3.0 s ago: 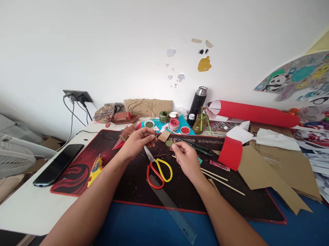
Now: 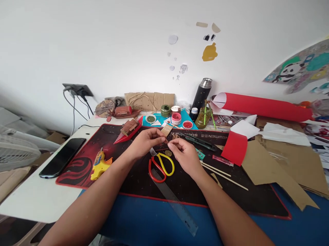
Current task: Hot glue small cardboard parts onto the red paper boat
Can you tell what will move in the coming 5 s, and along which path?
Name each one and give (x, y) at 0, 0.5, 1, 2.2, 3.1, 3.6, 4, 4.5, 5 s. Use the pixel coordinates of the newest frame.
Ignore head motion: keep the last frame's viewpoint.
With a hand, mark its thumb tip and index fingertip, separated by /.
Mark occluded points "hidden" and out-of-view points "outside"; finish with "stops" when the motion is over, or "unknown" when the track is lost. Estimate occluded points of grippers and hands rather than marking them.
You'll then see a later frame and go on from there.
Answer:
red paper boat with cardboard cabin: (129, 129) (129, 129) (129, 129) (129, 129) (129, 129) (129, 129) (131, 125) (137, 125) (136, 124)
thin brown stick: (167, 140) (167, 143) (168, 143) (169, 139) (169, 144) (162, 146) stops
left hand: (168, 140)/(163, 139) (169, 145)/(165, 140) (170, 145)/(168, 139) (167, 137)/(165, 141) (160, 146)/(161, 137) (115, 144)/(115, 141) (121, 140)/(122, 141) (142, 141)/(139, 145) (131, 130)/(134, 131)
right hand: (168, 143)/(168, 147) (168, 143)/(170, 148) (167, 143)/(169, 148) (173, 136)/(171, 145) (172, 137)/(173, 144) (169, 139)/(171, 145) (168, 139)/(170, 147) (168, 140)/(169, 148) (167, 143)/(168, 150)

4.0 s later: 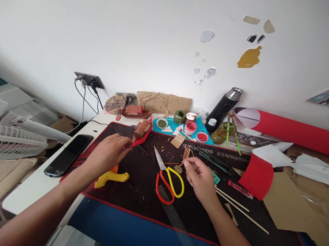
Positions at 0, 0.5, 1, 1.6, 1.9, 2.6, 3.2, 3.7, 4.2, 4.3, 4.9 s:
yellow hot glue gun: (108, 177) (108, 177) (108, 177) (108, 177) (108, 177) (108, 177) (108, 177) (108, 177) (101, 162) (100, 159) (100, 129)
red paper boat with cardboard cabin: (142, 131) (149, 132) (148, 132) (148, 133) (148, 134) (149, 132) (148, 131) (150, 136) stops
left hand: (131, 147)/(131, 148) (152, 151)/(148, 155) (143, 140)/(146, 140) (142, 137)/(148, 136) (140, 137)/(147, 136) (144, 138)/(148, 139) (152, 151)/(154, 153) (122, 181)/(126, 172) unknown
right hand: (184, 160)/(183, 165) (184, 160)/(182, 165) (181, 162)/(180, 168) (181, 162)/(178, 168) (180, 163)/(178, 168) (180, 164)/(180, 167) (180, 163)/(179, 167) (181, 166)/(179, 168) stops

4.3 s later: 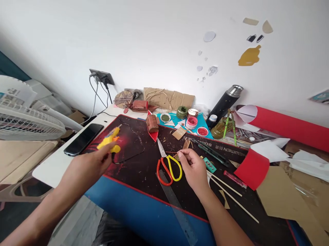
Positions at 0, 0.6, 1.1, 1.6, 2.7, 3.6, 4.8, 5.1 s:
yellow hot glue gun: (109, 142) (112, 113) (136, 119) (147, 126) (173, 142) (173, 147) (171, 148) (169, 148)
thin brown stick: (173, 152) (174, 152) (174, 152) (174, 152) (197, 143) stops
left hand: (109, 153)/(114, 147) (115, 140)/(112, 128) (120, 150)/(129, 128) (134, 139)/(133, 143) (169, 143)/(169, 157) (169, 149)/(161, 168) (170, 151)/(164, 169) (167, 151)/(162, 170)
right hand: (179, 152)/(177, 155) (180, 151)/(178, 154) (181, 151)/(178, 154) (180, 151)/(179, 154) (204, 141)/(200, 146) stops

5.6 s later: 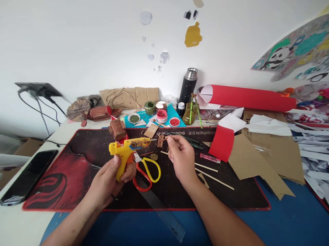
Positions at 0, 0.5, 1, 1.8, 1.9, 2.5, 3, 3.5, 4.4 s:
left hand: (118, 154)/(124, 180) (118, 154)/(125, 180) (122, 153)/(137, 166) (123, 155)/(133, 171) (122, 154)/(129, 177) (121, 153)/(124, 180) (120, 154)/(133, 168) (119, 154)/(122, 183) (120, 155)/(126, 180)

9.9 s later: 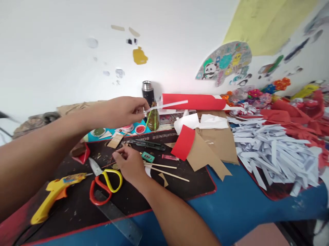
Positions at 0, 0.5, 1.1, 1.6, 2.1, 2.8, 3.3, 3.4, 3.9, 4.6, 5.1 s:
yellow hot glue gun: (58, 189) (58, 189) (57, 190) (43, 186) (65, 177) (94, 157) (108, 154) (108, 155) (104, 159) (102, 162) (102, 163)
thin brown stick: (109, 164) (105, 165) (101, 167) (103, 172) (109, 170) hidden hidden hidden hidden hidden hidden
translucent white glue stick: (167, 105) (25, 144) (62, 187) (45, 181) (67, 174) (97, 153) (107, 151) (91, 147) (75, 166) (69, 169) (65, 171)
left hand: (143, 116)/(146, 116) outside/(10, 179) (55, 204)/(51, 208) (41, 199)/(35, 212) (61, 190)/(61, 198) (88, 169)/(88, 174) (95, 168)/(101, 167) (77, 168)/(90, 167) (41, 187)/(58, 179) (27, 191)/(45, 184) (21, 194)/(39, 185)
right hand: (114, 154)/(113, 157) (109, 156)/(113, 160) (103, 159)/(111, 162) (108, 168)/(110, 173) (114, 168)/(117, 169) (95, 169)/(100, 165) (95, 162)/(109, 170) (96, 161)/(106, 168) (96, 160)/(97, 170) (93, 163)/(97, 174) (93, 164)/(97, 174)

